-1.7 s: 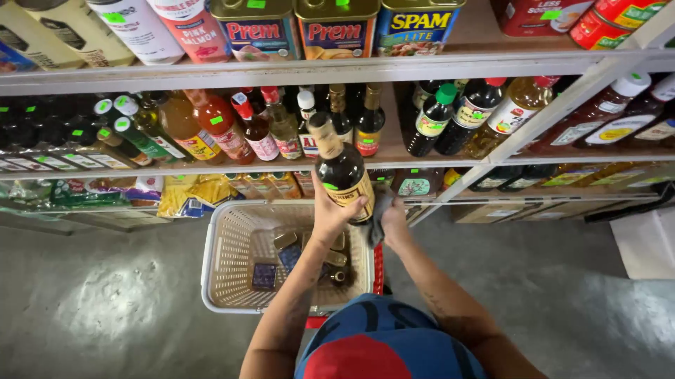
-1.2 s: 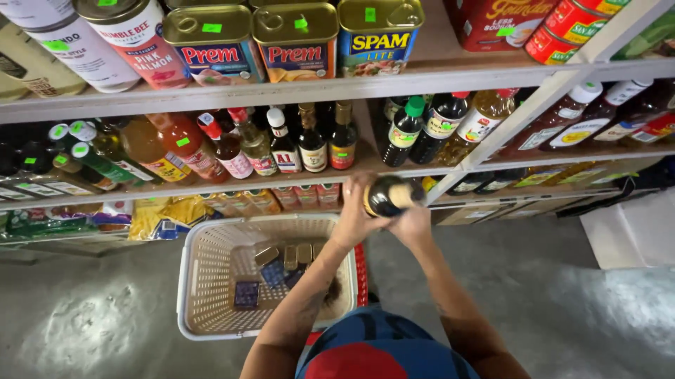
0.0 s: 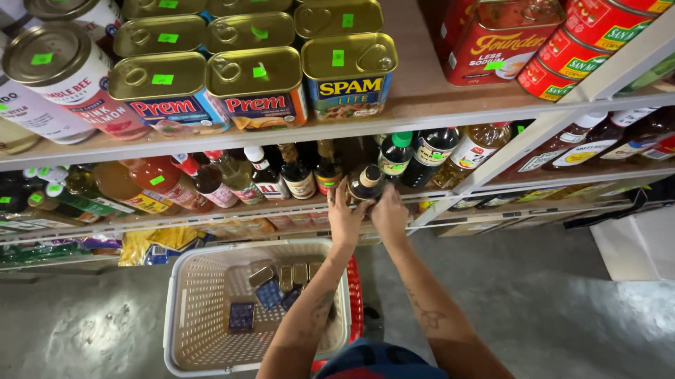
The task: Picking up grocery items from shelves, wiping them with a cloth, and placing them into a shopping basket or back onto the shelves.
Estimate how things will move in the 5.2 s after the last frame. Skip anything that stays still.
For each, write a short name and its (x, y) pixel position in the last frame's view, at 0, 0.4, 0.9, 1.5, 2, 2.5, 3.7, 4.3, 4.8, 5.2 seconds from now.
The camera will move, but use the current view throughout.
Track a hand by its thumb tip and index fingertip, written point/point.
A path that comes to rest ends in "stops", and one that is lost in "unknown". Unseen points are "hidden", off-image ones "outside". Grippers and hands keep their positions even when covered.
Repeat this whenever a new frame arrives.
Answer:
Worcestershire sauce bottle with tan label: (363, 186) (361, 172) (362, 172) (360, 159) (359, 155) (358, 153) (355, 148) (341, 148) stops
Worcestershire sauce bottle with tan label: (300, 353) (300, 353) (300, 353) (300, 353) (300, 353) (300, 353) (300, 353) (300, 353) (330, 292) (329, 291)
gray wiping cloth: (381, 194) (374, 196) (368, 206) (374, 236) (374, 234) (371, 230) (374, 223) (333, 218) (357, 300) (357, 298)
left hand: (374, 202)/(346, 177) (369, 197)/(347, 180) (368, 213)/(356, 194) (369, 190)/(358, 178) (369, 183)/(358, 170) (365, 173)/(356, 168) (366, 160)/(358, 162) (340, 226)/(335, 195) (326, 289)/(321, 291) (319, 305)/(314, 295)
right hand: (376, 200)/(384, 185) (372, 193)/(380, 187) (364, 201)/(370, 189) (371, 213)/(368, 196) (372, 207)/(372, 205) (366, 201)/(365, 199) (362, 192)/(358, 186) (332, 225)/(336, 197) (346, 304)/(344, 295) (353, 290)/(355, 289)

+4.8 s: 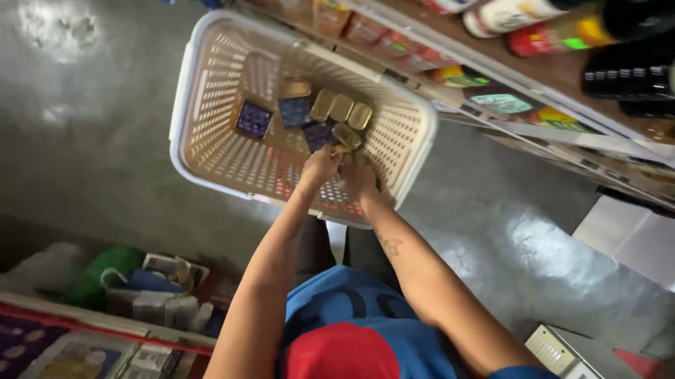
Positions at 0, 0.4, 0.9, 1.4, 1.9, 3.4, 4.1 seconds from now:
Worcestershire sauce bottle with tan label: (343, 159) (354, 164) (389, 174) (438, 194) (448, 226) (415, 178) (457, 229)
gray wiping cloth: (361, 179) (373, 183) (440, 191) (491, 163) (505, 191) (394, 201) (463, 120)
left hand: (343, 156)/(333, 154) (333, 170)/(330, 156) (368, 211)/(387, 132) (440, 206)/(417, 170) (446, 225)/(428, 168) (387, 142)/(374, 85) (434, 197)/(433, 166)
right hand: (349, 177)/(350, 167) (374, 173)/(374, 172) (422, 179)/(422, 155) (507, 173)/(501, 158) (469, 221)/(484, 210) (389, 215)/(425, 154) (584, 132)/(546, 82)

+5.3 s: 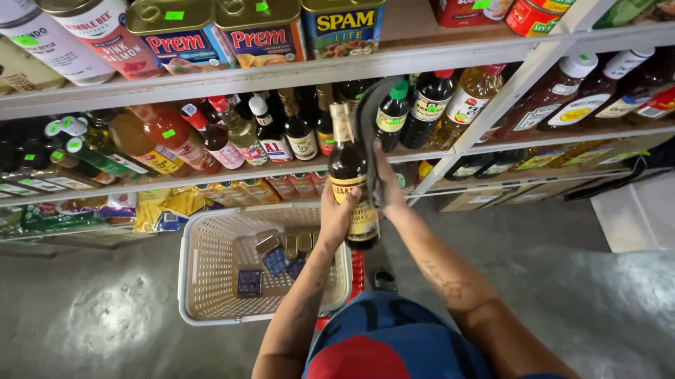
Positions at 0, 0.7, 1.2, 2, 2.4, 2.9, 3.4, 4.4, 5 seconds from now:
Worcestershire sauce bottle with tan label: (353, 184) (341, 172) (378, 155) (357, 134) (358, 124) (358, 116) stops
gray wiping cloth: (368, 132) (392, 213) (381, 199) (362, 170) (365, 170) (365, 165) (365, 171) (366, 170) (373, 236)
white plastic shopping basket: (265, 264) (265, 264) (265, 264) (265, 264) (265, 264) (265, 264) (265, 264) (265, 264) (262, 250)
left hand: (362, 192)/(350, 174) (359, 193)/(333, 162) (385, 185)/(359, 136) (355, 155)/(340, 131) (363, 149)/(342, 139) (360, 163)/(348, 145) (363, 160)/(347, 143) (360, 155)/(349, 141) (359, 222)/(333, 205)
right hand: (363, 137)/(364, 128) (372, 206)/(377, 173) (371, 178)/(388, 160) (357, 158)/(374, 136) (362, 159)/(376, 132) (359, 151)/(373, 147) (359, 150)/(372, 151) (359, 145)/(371, 143) (368, 222)/(370, 216)

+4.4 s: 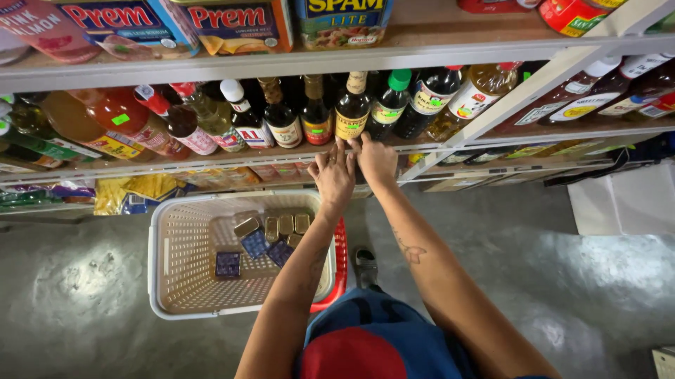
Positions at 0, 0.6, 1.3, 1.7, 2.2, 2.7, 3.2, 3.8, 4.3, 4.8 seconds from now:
gray wiping cloth: (358, 168) (361, 234) (385, 254) (441, 255) (462, 206) (386, 138) (392, 186) (427, 277) (401, 281) (390, 248)
white plastic shopping basket: (243, 254) (243, 249) (277, 252) (342, 251) (351, 252) stops
red basket trolley: (341, 261) (341, 261) (375, 228) (435, 234) (437, 343) stops
green-capped soy sauce bottle: (387, 107) (387, 107) (387, 107) (387, 107) (387, 107) (389, 113) (399, 138) (409, 226) (393, 259) (391, 265)
left hand: (353, 155)/(340, 138) (347, 221)/(320, 203) (378, 236)/(359, 213) (445, 235)/(421, 212) (422, 207)/(411, 188) (392, 157)/(367, 125) (378, 186)/(379, 145) (389, 230)/(397, 231) (395, 243)/(395, 253) (384, 185)/(388, 172)
right hand: (351, 141)/(364, 138) (356, 219)/(358, 212) (379, 236)/(381, 235) (437, 236)/(437, 236) (455, 201)/(458, 201) (386, 101)/(398, 75) (399, 156)/(414, 144) (414, 248)/(427, 230) (391, 248)/(399, 246) (388, 225)/(391, 225)

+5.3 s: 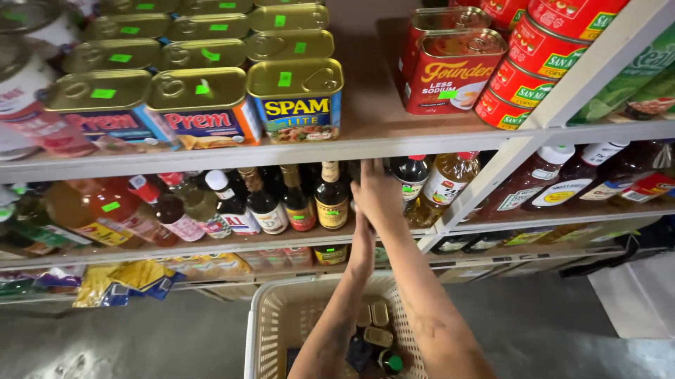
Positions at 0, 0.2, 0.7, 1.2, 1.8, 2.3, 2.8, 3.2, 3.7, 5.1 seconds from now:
gray wiping cloth: (362, 205) (359, 215) (365, 259) outside (388, 309) (345, 298) (347, 348) (380, 358) (386, 276) (359, 335)
green-capped soy sauce bottle: (369, 174) (367, 177) (366, 223) (384, 322) (368, 311) (351, 293) (342, 291) (351, 333) (356, 310) (336, 292)
left hand: (356, 201)/(371, 192) (346, 206)/(366, 194) (342, 232)/(357, 224) (382, 345)/(361, 287) (388, 348)/(357, 293) (339, 292)/(347, 278) (334, 293)/(338, 284) (329, 321)/(351, 294) (340, 299)/(350, 281) (337, 281)/(328, 259)
right hand: (358, 186)/(365, 156) (360, 191)/(361, 160) (362, 238)/(372, 227) (394, 327)/(406, 307) (395, 272)/(390, 273) (326, 317)/(327, 293) (346, 345)/(360, 284) (383, 291)/(373, 270) (371, 277)/(394, 249) (362, 304)/(358, 280)

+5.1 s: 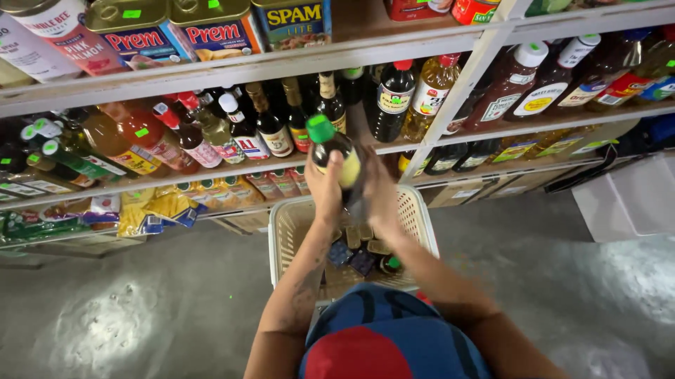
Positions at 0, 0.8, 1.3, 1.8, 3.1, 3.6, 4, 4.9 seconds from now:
gray wiping cloth: (361, 195) (361, 187) (357, 208) (366, 208) (374, 185) (384, 213) (374, 141) (401, 199)
green-capped soy sauce bottle: (340, 166) (330, 157) (338, 164) (327, 167) (348, 180) (356, 168) (358, 190) (352, 178)
left hand: (340, 153)/(331, 143) (334, 162)/(321, 145) (319, 151)/(322, 144) (286, 160)/(293, 156) (320, 160)/(335, 150) (327, 161)/(317, 134) (332, 140)/(340, 149) (311, 169)/(324, 149)
right hand: (362, 168)/(358, 153) (347, 194)/(367, 166) (367, 182)/(363, 170) (378, 169)/(380, 154) (366, 153)/(359, 137) (386, 162)/(388, 184) (373, 156)/(380, 117) (385, 186)/(386, 170)

